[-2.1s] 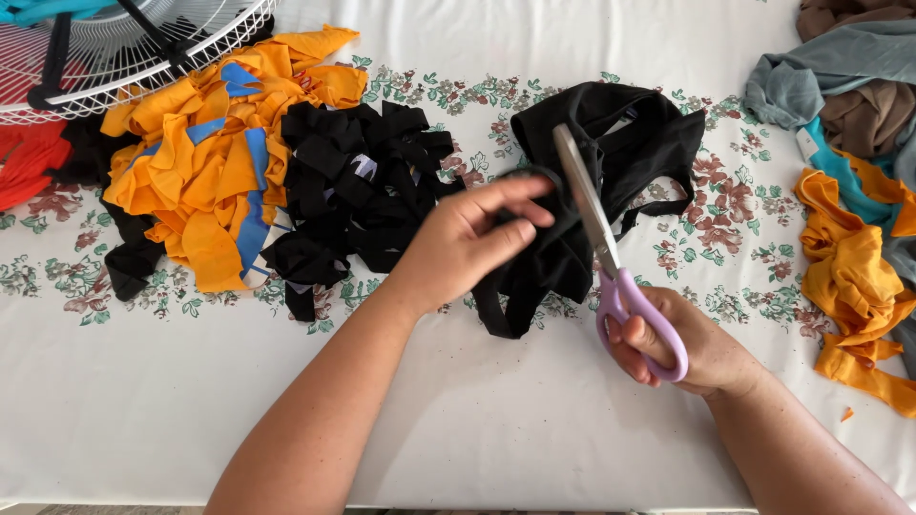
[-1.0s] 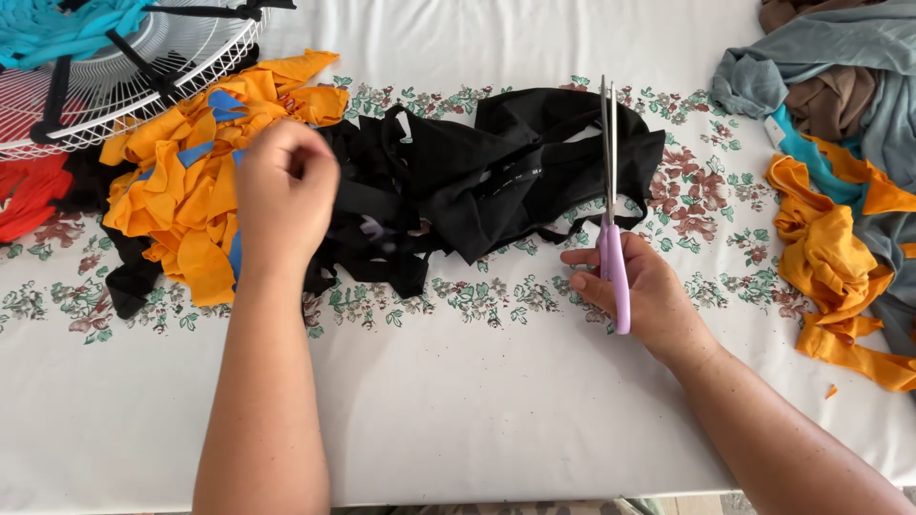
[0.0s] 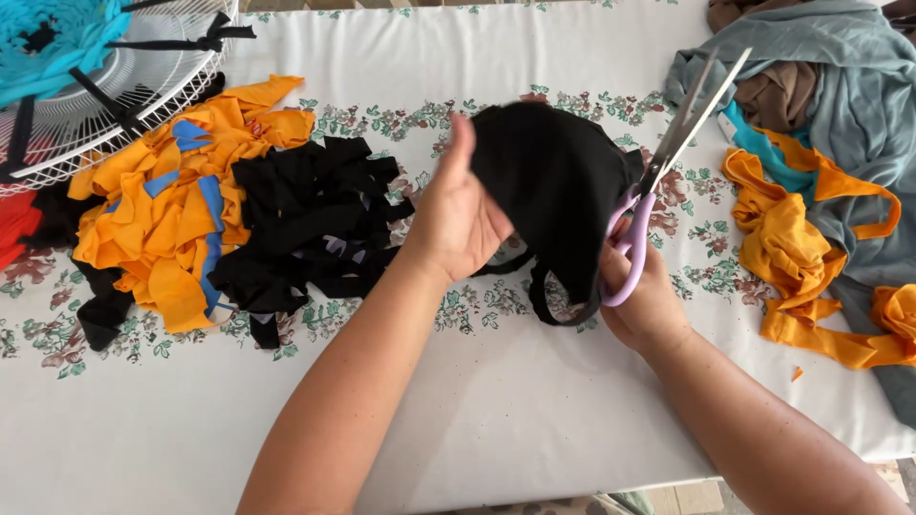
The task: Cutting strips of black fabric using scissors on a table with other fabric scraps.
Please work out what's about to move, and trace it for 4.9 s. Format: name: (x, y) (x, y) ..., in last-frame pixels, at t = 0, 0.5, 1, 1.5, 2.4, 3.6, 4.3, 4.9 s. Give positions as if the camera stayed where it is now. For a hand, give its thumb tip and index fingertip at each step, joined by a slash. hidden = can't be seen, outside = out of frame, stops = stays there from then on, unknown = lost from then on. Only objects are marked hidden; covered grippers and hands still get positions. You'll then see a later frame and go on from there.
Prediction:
lilac-handled scissors: (644, 193) (634, 192) (539, 252) (545, 247) (557, 239) (578, 245) (534, 276) (526, 291)
black garment with straps: (551, 183) (516, 145) (452, 112) (464, 125) (469, 129) (519, 97) (508, 137) (506, 148)
left hand: (453, 106)/(538, 122) (471, 111)/(488, 118) (463, 104)/(446, 93) (492, 159)/(477, 134) (518, 171)/(509, 173) (470, 4)/outside (439, 139)/(448, 119) (448, 193)/(457, 145)
right hand: (592, 241)/(596, 238) (580, 240)/(583, 239) (555, 288)/(533, 320) (565, 279)/(539, 314) (577, 267)/(548, 310) (583, 290)/(557, 325) (541, 316)/(540, 349) (539, 331)/(534, 359)

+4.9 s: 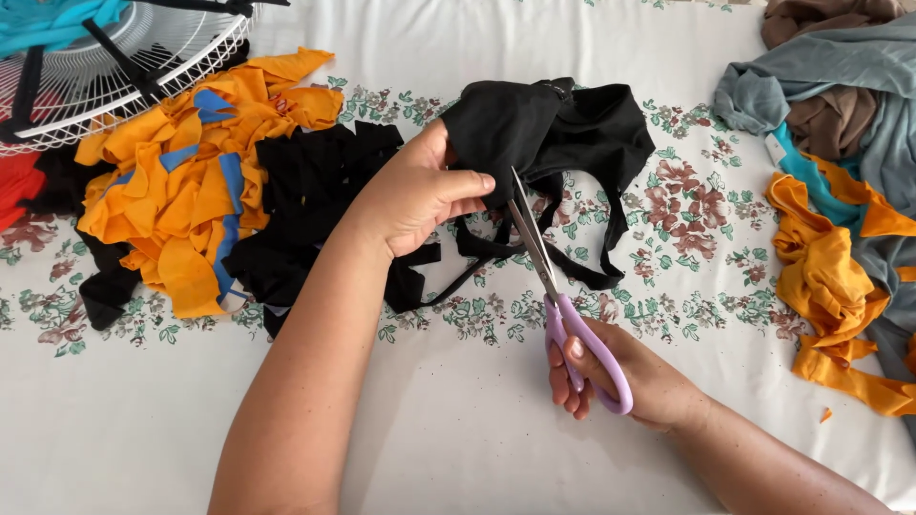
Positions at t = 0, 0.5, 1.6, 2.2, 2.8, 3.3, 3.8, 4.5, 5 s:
lilac-handled scissors: (554, 296) (557, 291) (559, 291) (560, 291) (567, 286) (565, 284) (574, 278) stops
black garment with straps: (544, 140) (548, 140) (548, 141) (547, 142) (560, 144) stops
left hand: (482, 186)/(494, 133) (492, 201)/(505, 133) (487, 205)/(506, 140) (497, 199)/(502, 141) (521, 228)/(528, 154) (511, 172)/(509, 142) (531, 218)/(538, 158) (489, 133)/(497, 140) (530, 197)/(530, 153)
right hand: (568, 340)/(556, 367) (567, 340)/(560, 359) (568, 341)/(564, 363) (570, 339)/(565, 364) (578, 332)/(574, 360) (570, 332)/(578, 362) (590, 326)/(568, 344) (574, 328)/(572, 357) (580, 331)/(569, 350)

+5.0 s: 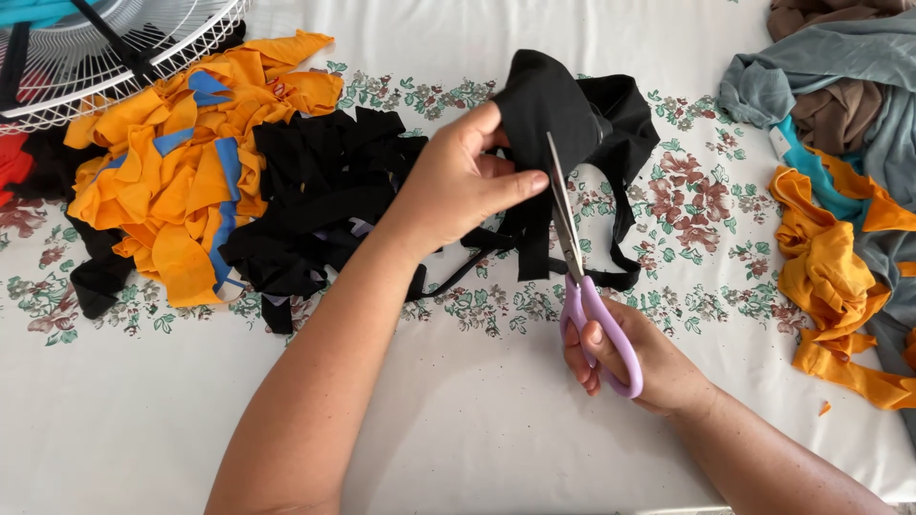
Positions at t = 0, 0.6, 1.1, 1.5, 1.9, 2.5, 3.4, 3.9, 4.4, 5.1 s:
left hand: (539, 188)/(540, 143) (568, 224)/(555, 177) (475, 97)/(512, 102) (539, 170)/(539, 112) (545, 198)/(556, 128) (538, 140)/(546, 128) (528, 121)/(530, 143) (552, 197)/(545, 167) (529, 152)/(524, 115) (521, 129)/(534, 114)

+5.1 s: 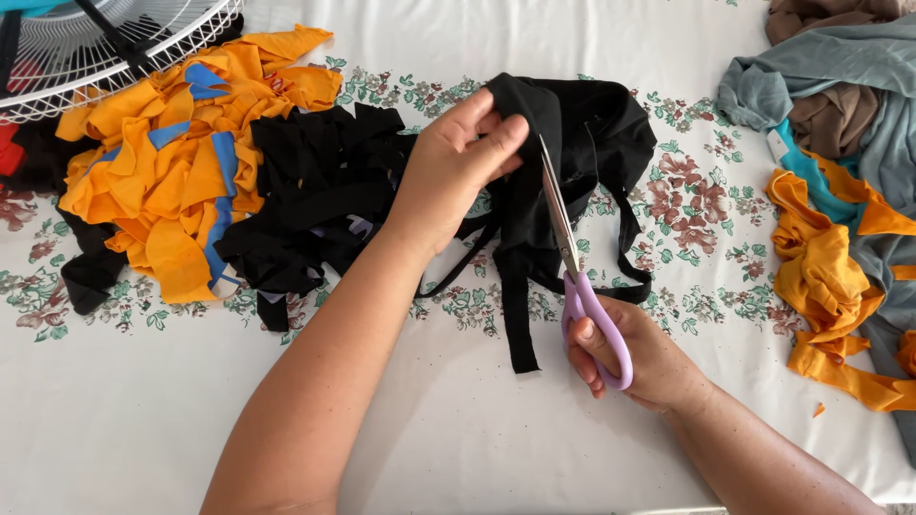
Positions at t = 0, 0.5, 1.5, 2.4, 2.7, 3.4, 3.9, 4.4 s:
lilac-handled scissors: (574, 273) (579, 269) (575, 270) (589, 261) (577, 266) (566, 286) (605, 261) (609, 270)
left hand: (522, 129)/(535, 115) (543, 183)/(525, 96) (540, 155)/(519, 110) (573, 206)/(548, 159) (538, 123)/(541, 138) (494, 104)/(520, 127) (518, 196)/(554, 132) (538, 165)/(547, 186)
right hand: (579, 318)/(570, 343) (589, 316)/(573, 338) (577, 317)/(569, 343) (591, 306)/(582, 338) (581, 312)/(575, 342) (589, 335)/(580, 364) (631, 309)/(596, 326) (645, 327)/(608, 335)

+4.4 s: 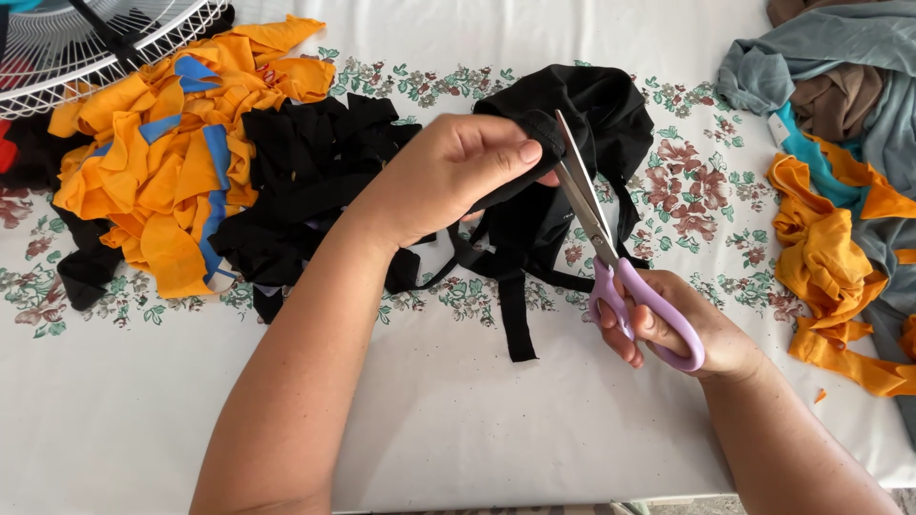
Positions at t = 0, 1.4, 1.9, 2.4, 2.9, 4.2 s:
lilac-handled scissors: (608, 257) (599, 244) (601, 221) (617, 217) (687, 199) (625, 218)
black garment with straps: (570, 143) (570, 142) (569, 156) (569, 156) (580, 155) (530, 131)
black fabric strip: (498, 265) (473, 290) (468, 267) (420, 225) (393, 239) hidden
left hand: (533, 152)/(543, 173) (548, 199)/(577, 178) (511, 234)/(471, 235) (423, 223)/(431, 199) (536, 274)/(543, 225) (504, 231)/(500, 233)
right hand: (644, 313)/(609, 324) (622, 288)/(600, 320) (586, 267)/(584, 280) (598, 266)/(594, 278) (636, 243)/(637, 247) (576, 292)/(583, 266)

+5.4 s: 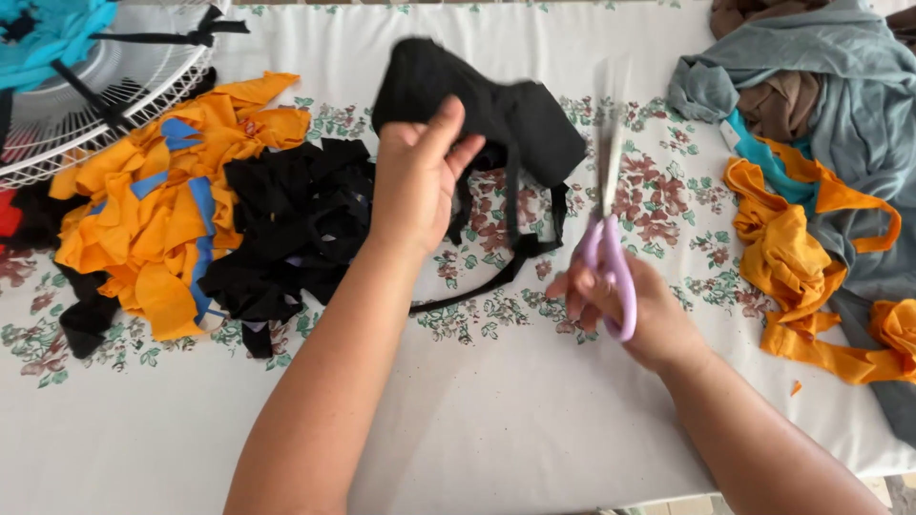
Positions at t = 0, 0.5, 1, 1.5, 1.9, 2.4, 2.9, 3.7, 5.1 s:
lilac-handled scissors: (604, 217) (524, 269) (543, 252) (543, 260) (537, 263) (551, 248) (549, 261) (554, 254) (518, 312)
black garment with straps: (479, 122) (474, 127) (486, 147) (488, 153) (486, 155) (495, 157) (494, 160) (490, 152) (499, 127)
left hand: (446, 106)/(419, 166) (466, 149)/(436, 128) (503, 192)/(477, 156) (502, 173)/(489, 157) (465, 164)/(482, 145) (501, 185)/(505, 172) (485, 167)/(488, 163) (476, 172)/(471, 163) (426, 75)/(461, 58)
right hand: (579, 275)/(573, 277) (556, 297)/(528, 343) (568, 283)/(541, 323) (548, 303)/(543, 340) (559, 302)/(529, 334) (562, 289)/(539, 318) (574, 293)/(536, 337) (569, 284)/(553, 331) (538, 359)/(530, 385)

